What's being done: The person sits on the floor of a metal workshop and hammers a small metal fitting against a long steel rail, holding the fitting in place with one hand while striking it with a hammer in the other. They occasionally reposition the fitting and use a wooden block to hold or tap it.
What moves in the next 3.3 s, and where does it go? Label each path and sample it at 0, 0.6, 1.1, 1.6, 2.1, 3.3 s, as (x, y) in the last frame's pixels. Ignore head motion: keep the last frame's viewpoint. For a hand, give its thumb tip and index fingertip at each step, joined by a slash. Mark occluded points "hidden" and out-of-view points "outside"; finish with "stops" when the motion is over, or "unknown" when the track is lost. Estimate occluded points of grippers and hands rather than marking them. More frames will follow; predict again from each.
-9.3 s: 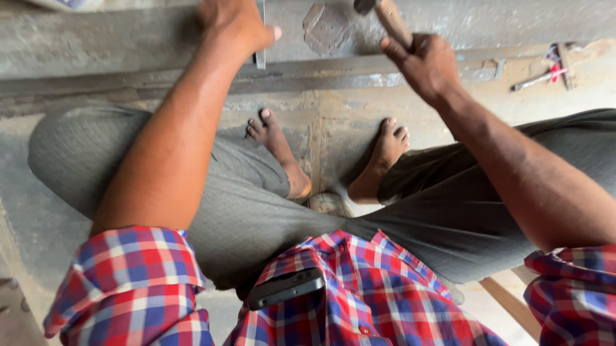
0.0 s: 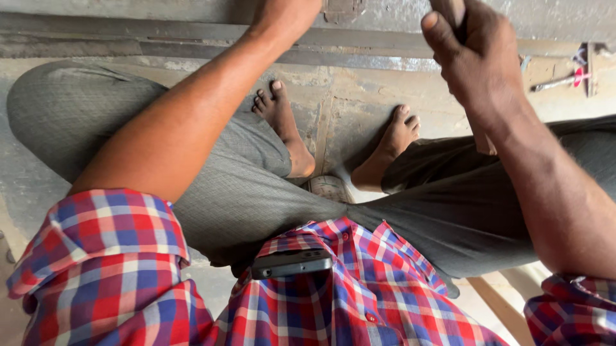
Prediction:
wooden-handled hammer: (458, 38) (475, 45) (504, 8) (430, 19) (443, 23) (436, 14)
right hand: (424, 21)/(437, 38) (446, 16)/(442, 55) (470, 17)/(476, 55) (406, 33)/(416, 49) (419, 25)/(431, 49) (418, 29)/(424, 52)

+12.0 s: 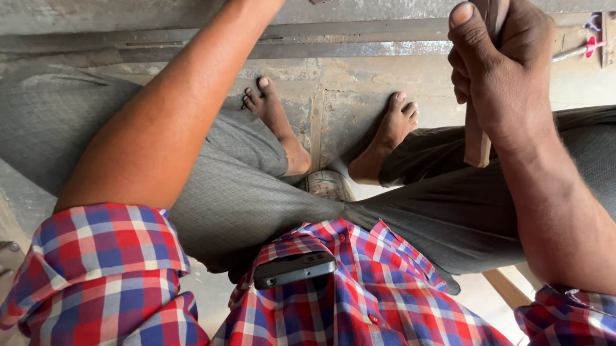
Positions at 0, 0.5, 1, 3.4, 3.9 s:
wooden-handled hammer: (491, 38) (484, 42) (502, 15) (449, 53) (492, 38)
right hand: (458, 11)/(462, 56) (452, 20)/(453, 58) (483, 11)/(475, 42) (422, 13)/(425, 46) (480, 21)/(458, 39)

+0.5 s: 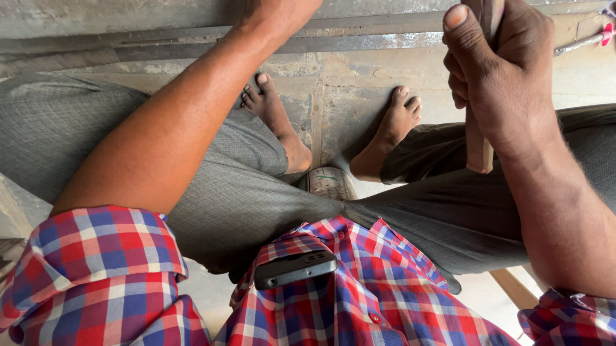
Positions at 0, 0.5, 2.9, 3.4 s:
wooden-handled hammer: (487, 38) (507, 9) (451, 49) (496, 35)
right hand: (453, 17)/(455, 55) (486, 6)/(479, 37) (422, 8)/(426, 41) (482, 18)/(459, 35)

